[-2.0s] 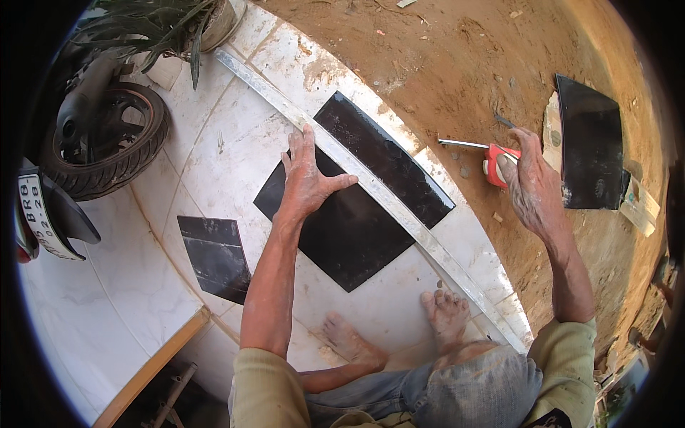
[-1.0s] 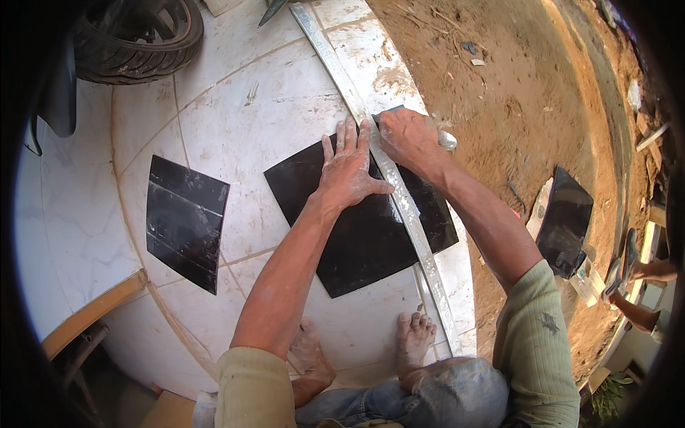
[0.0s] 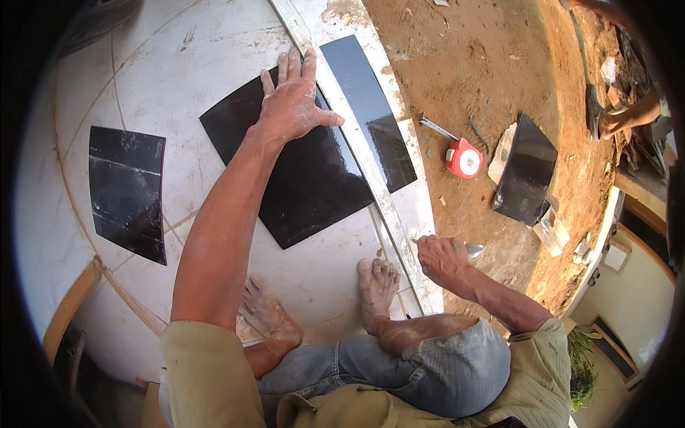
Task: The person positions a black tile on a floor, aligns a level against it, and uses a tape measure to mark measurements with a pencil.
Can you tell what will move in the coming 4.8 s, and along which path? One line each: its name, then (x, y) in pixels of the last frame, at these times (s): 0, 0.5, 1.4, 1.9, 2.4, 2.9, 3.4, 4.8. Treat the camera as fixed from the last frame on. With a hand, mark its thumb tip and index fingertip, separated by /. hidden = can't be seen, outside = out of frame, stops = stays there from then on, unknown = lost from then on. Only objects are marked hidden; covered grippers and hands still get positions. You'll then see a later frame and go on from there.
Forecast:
long metal straightedge: (355, 139) (348, 129) (349, 140) (349, 147) (322, 155) (478, 134) (483, 147) (492, 123)
pen-shaped metal tile scriber: (449, 246) (364, 56) (455, 187) (403, 238) (397, 260) hidden hidden (393, 232)
right hand: (426, 248)/(429, 244) (324, 62)/(331, 62) (423, 190)/(425, 178) (377, 240)/(391, 229) (388, 265)/(401, 251) (469, 239)/(482, 229) (468, 216)/(482, 209) (383, 234)/(384, 229)

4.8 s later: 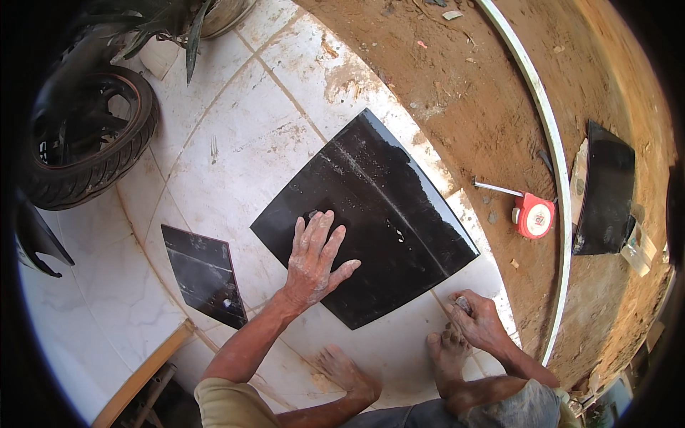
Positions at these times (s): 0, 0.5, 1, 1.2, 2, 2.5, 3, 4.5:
large glossy black square tile: (364, 217) (364, 217) (364, 224) (352, 237) (257, 275) (291, 271) (332, 240) (405, 296)
long metal straightedge: (557, 155) (557, 155) (557, 155) (557, 155) (557, 155) (557, 155) (557, 155) (558, 179)
pen-shaped metal tile scriber: (462, 305) (443, 306) (443, 305) (442, 304) (439, 298) (416, 270) (445, 219) hidden
left hand: (354, 260)/(339, 225) (314, 205)/(283, 178) (306, 193)/(280, 190) (296, 240)/(291, 210) (224, 305)/(226, 294) (285, 293)/(283, 271) (358, 286)/(350, 268) (410, 272)/(419, 277)
right hand: (451, 309)/(454, 301) (426, 313)/(427, 304) (421, 302)/(421, 301) (424, 300)/(424, 298) (419, 286)/(409, 285) (377, 276)/(394, 268) (419, 233)/(418, 216) (555, 252)/(571, 242)

